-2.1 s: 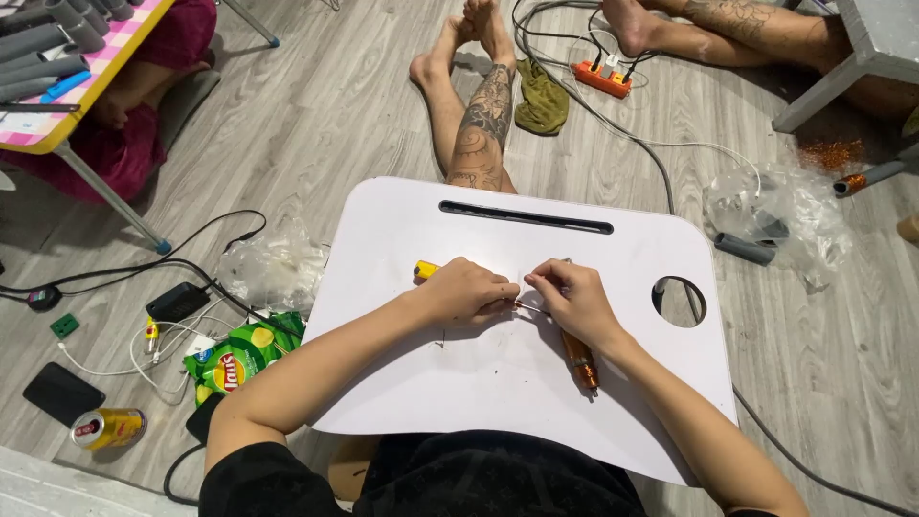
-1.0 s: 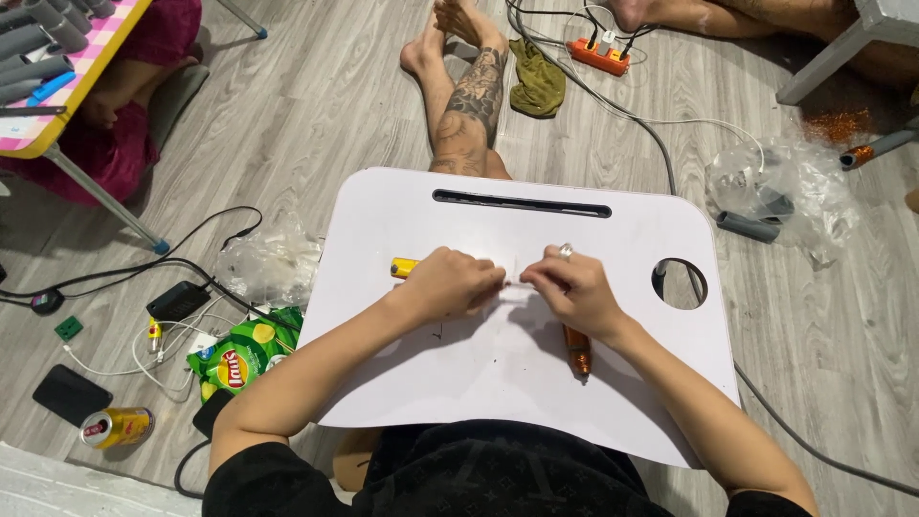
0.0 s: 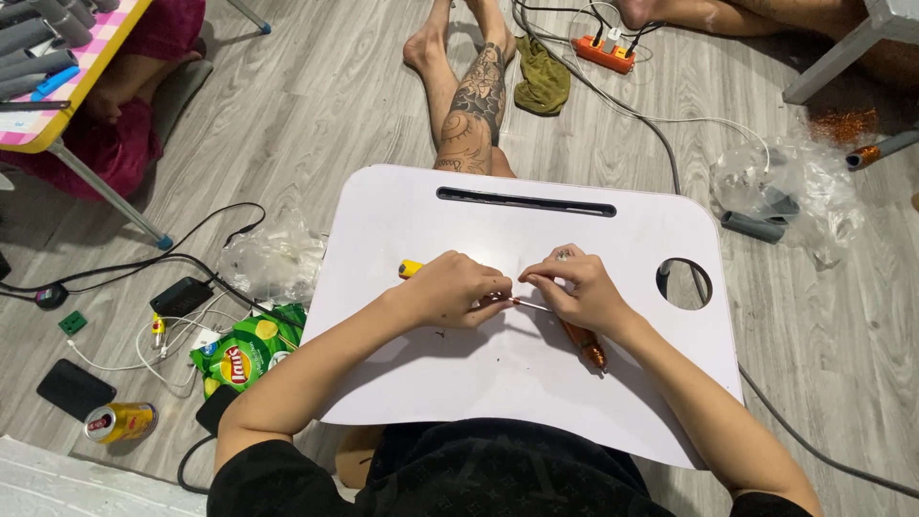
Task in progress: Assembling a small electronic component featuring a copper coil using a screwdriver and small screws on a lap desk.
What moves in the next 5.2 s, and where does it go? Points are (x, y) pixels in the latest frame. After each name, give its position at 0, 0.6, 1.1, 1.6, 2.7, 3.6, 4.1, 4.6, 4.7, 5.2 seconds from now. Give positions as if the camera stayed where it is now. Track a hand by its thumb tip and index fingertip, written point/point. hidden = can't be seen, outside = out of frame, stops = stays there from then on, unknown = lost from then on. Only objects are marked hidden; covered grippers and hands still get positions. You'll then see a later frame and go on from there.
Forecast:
yellow and red screwdriver: (474, 289) (480, 286) (463, 266) (471, 294) (471, 300) (459, 287) (468, 277) (458, 284) (455, 278) (473, 300)
copper coil motor armature: (583, 339) (575, 333) (603, 285) (588, 257) (574, 258) (551, 248) (526, 247) (506, 259) (500, 262) (486, 271)
left hand: (505, 301)/(500, 299) (515, 287)/(515, 287) (494, 267)/(494, 268) (496, 312)/(493, 307) (513, 313)/(507, 310) (492, 297)/(490, 294) (500, 277)/(498, 276) (493, 296)/(487, 292) (489, 283)/(487, 282) (513, 310)/(508, 303)
right hand: (531, 274)/(522, 275) (530, 278)/(524, 284) (525, 287)/(523, 286) (531, 288)/(528, 292) (525, 294)/(519, 293) (521, 290)/(521, 290) (515, 295)/(512, 290) (518, 295)/(529, 296) (517, 301)/(519, 301) (518, 294)/(516, 292)

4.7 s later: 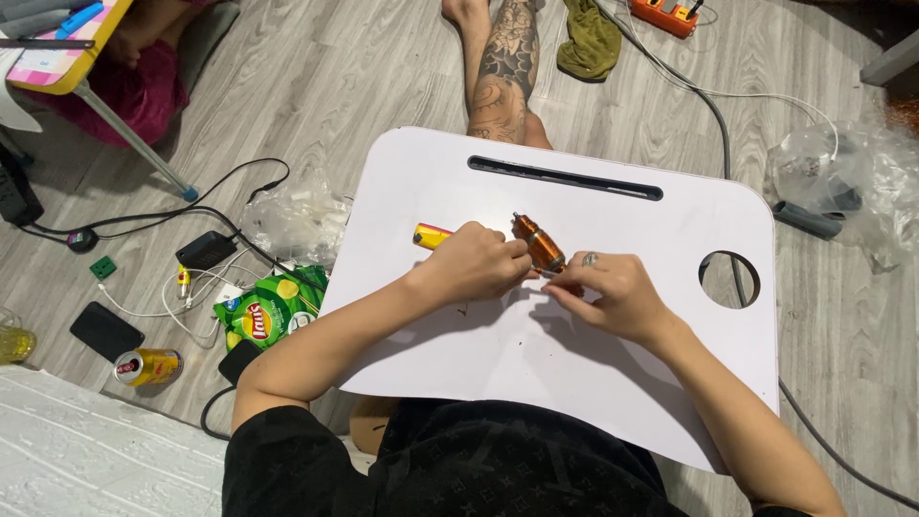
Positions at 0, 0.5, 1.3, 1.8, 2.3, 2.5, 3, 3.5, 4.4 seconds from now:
yellow and red screwdriver: (488, 256) (506, 280) (512, 291) (499, 249) (501, 271) (495, 264) (509, 264) (494, 274) (486, 256)
copper coil motor armature: (538, 243) (522, 251) (529, 313) (526, 328) (537, 325) (544, 326) (556, 335) (571, 325) (615, 344)
left hand: (523, 263)/(520, 262) (548, 295)/(543, 287) (552, 313)/(539, 302) (540, 248)/(524, 249) (531, 285)/(528, 282) (524, 278)/(519, 274) (545, 265)/(545, 265) (532, 292)/(528, 289) (509, 267)/(514, 260)
right hand: (552, 286)/(554, 285) (554, 278)/(551, 275) (556, 284)/(556, 285) (548, 289)/(538, 283) (563, 266)/(559, 262) (559, 277)/(555, 274) (566, 271)/(555, 266) (557, 281)/(564, 286) (551, 276)/(553, 279)

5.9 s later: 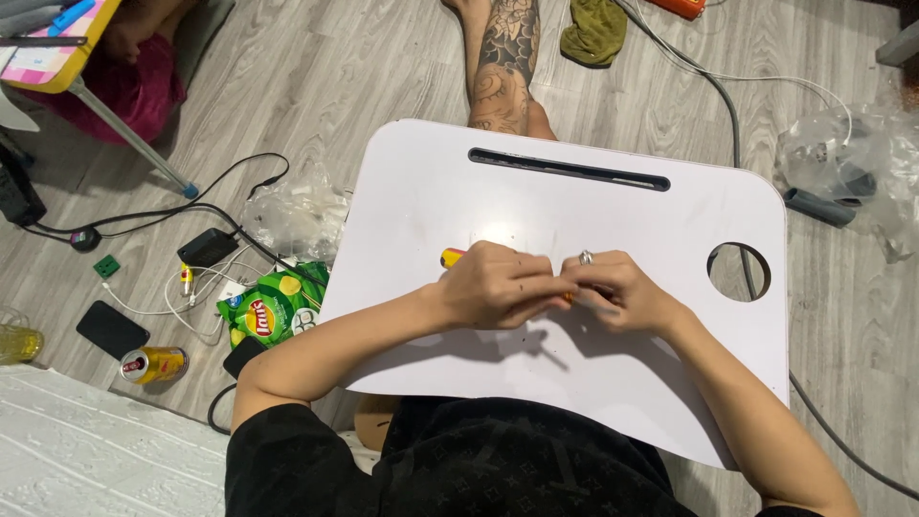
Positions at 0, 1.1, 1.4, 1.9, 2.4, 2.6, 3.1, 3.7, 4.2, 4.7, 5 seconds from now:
yellow and red screwdriver: (523, 283) (514, 285) (505, 305) (498, 258) (486, 288) (481, 265) (508, 283) (492, 260) (504, 275) (481, 260) (501, 255)
copper coil motor armature: hidden (644, 280) (652, 278) (647, 280) (659, 289) (650, 283) (662, 285) (651, 286) (646, 285) (648, 286) (635, 287)
left hand: (563, 298)/(565, 287) (553, 305)/(543, 299) (542, 329)/(530, 321) (536, 262)/(527, 257) (525, 309)/(509, 304) (516, 274)/(506, 266) (549, 297)/(542, 296) (520, 258)/(518, 253) (553, 288)/(545, 281) (505, 270)/(508, 262) (536, 259)/(532, 252)
right hand: (571, 291)/(554, 293) (552, 289)/(540, 287) (575, 281)/(574, 283) (553, 296)/(581, 317) (557, 269)/(555, 269) (550, 285)/(547, 286) (560, 276)/(557, 270) (552, 275)/(549, 276) (553, 278)/(544, 277) (549, 279)/(561, 282) (539, 288)/(537, 285)

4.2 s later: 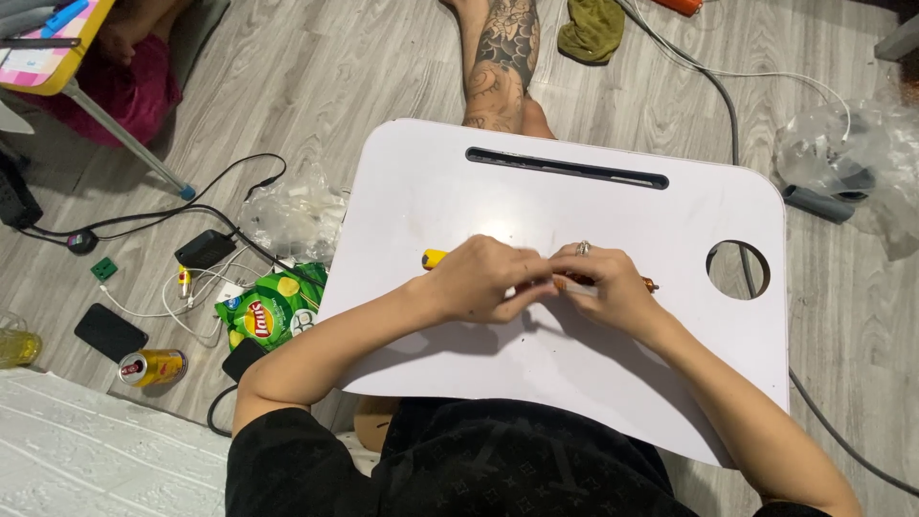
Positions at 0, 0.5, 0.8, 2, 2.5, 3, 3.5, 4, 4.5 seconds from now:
yellow and red screwdriver: (503, 274) (479, 259) (499, 254) (498, 284) (506, 234) (509, 219) (499, 208) (506, 222) (517, 245)
copper coil motor armature: (645, 284) (646, 285) (633, 286) (670, 277) (641, 284) (670, 281) (666, 275) (667, 279) (696, 269)
left hand: (551, 287)/(543, 280) (503, 269)/(507, 260) (535, 258)/(530, 251) (534, 298)/(530, 296) (536, 239)/(534, 236) (542, 220)/(533, 225) (536, 207)/(529, 210) (540, 219)/(537, 222) (551, 255)/(544, 253)
right hand: (551, 277)/(543, 276) (547, 278)/(559, 281) (538, 287)/(536, 284) (569, 249)/(578, 258) (541, 292)/(539, 288) (565, 266)/(565, 262) (560, 268)/(553, 264) (567, 257)/(560, 251) (604, 214)/(602, 217)

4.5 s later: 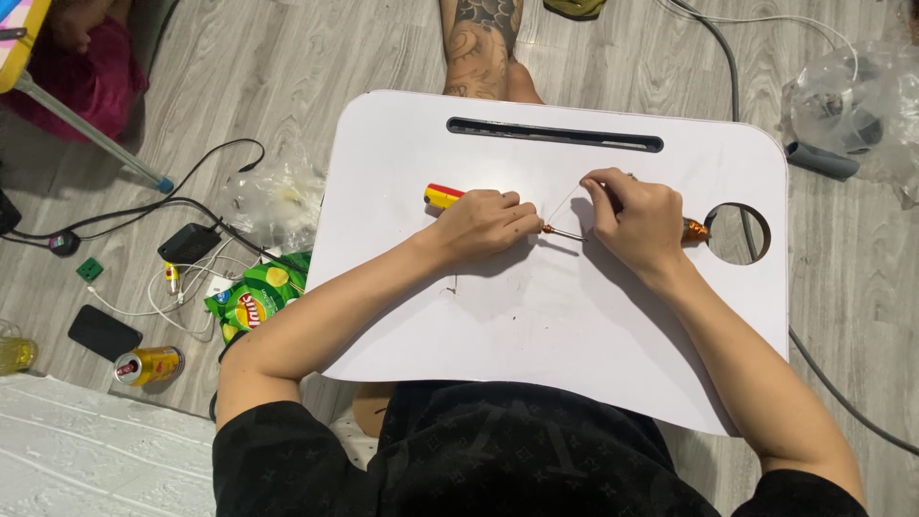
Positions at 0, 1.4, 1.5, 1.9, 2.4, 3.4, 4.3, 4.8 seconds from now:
yellow and red screwdriver: (503, 217) (498, 216) (497, 213) (502, 214) (500, 235) (497, 249) (489, 262) (466, 218)
copper coil motor armature: (688, 231) (678, 211) (667, 217) (656, 224) (680, 217) (686, 238) (655, 237) (633, 248)
left hand: (538, 225)/(531, 224) (537, 227)/(535, 216) (533, 220)/(535, 210) (534, 218)/(539, 212) (536, 250)/(540, 246) (531, 261)/(538, 253) (530, 271)/(530, 266) (499, 211)/(491, 208)
right hand: (592, 179)/(589, 182) (582, 197)/(574, 199) (573, 213)/(567, 213) (555, 232)/(554, 228) (566, 217)/(586, 224) (590, 192)/(583, 203) (562, 216)/(559, 219) (547, 275)/(543, 279)

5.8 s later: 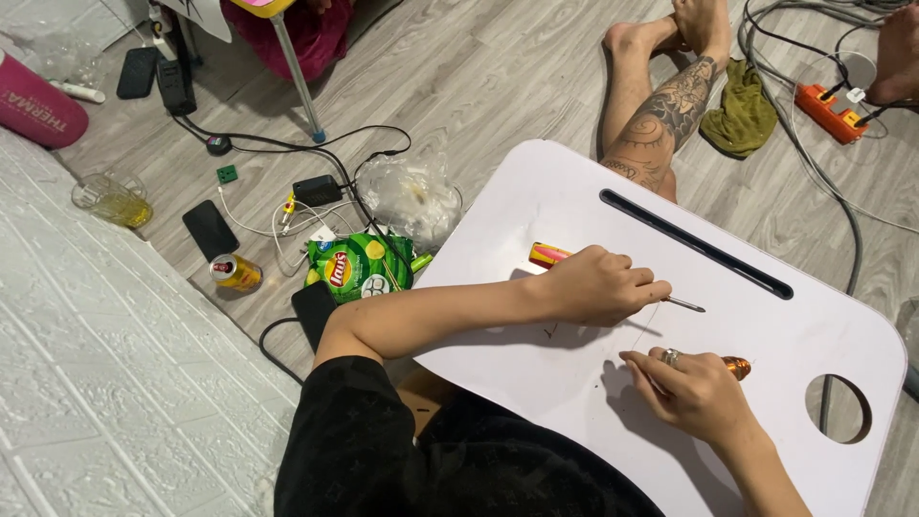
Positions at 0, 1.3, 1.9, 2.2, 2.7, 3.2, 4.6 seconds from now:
yellow and red screwdriver: (615, 280) (607, 268) (615, 257) (610, 244) (629, 301) (612, 257) (605, 326)
copper coil motor armature: (728, 369) (756, 351) (756, 351) (756, 351) (811, 349) (714, 359) (786, 358)
left hand: (640, 290)/(650, 287) (640, 279)/(644, 273) (650, 266)/(639, 264) (647, 254)/(642, 254) (638, 310)/(640, 312) (645, 269)/(647, 267) (621, 356)/(621, 364)
right hand: (639, 361)/(631, 358) (640, 343)/(637, 336) (638, 342)/(635, 338) (641, 342)/(634, 339) (698, 294)/(692, 299) (641, 369)/(628, 368) (699, 328)/(684, 318)

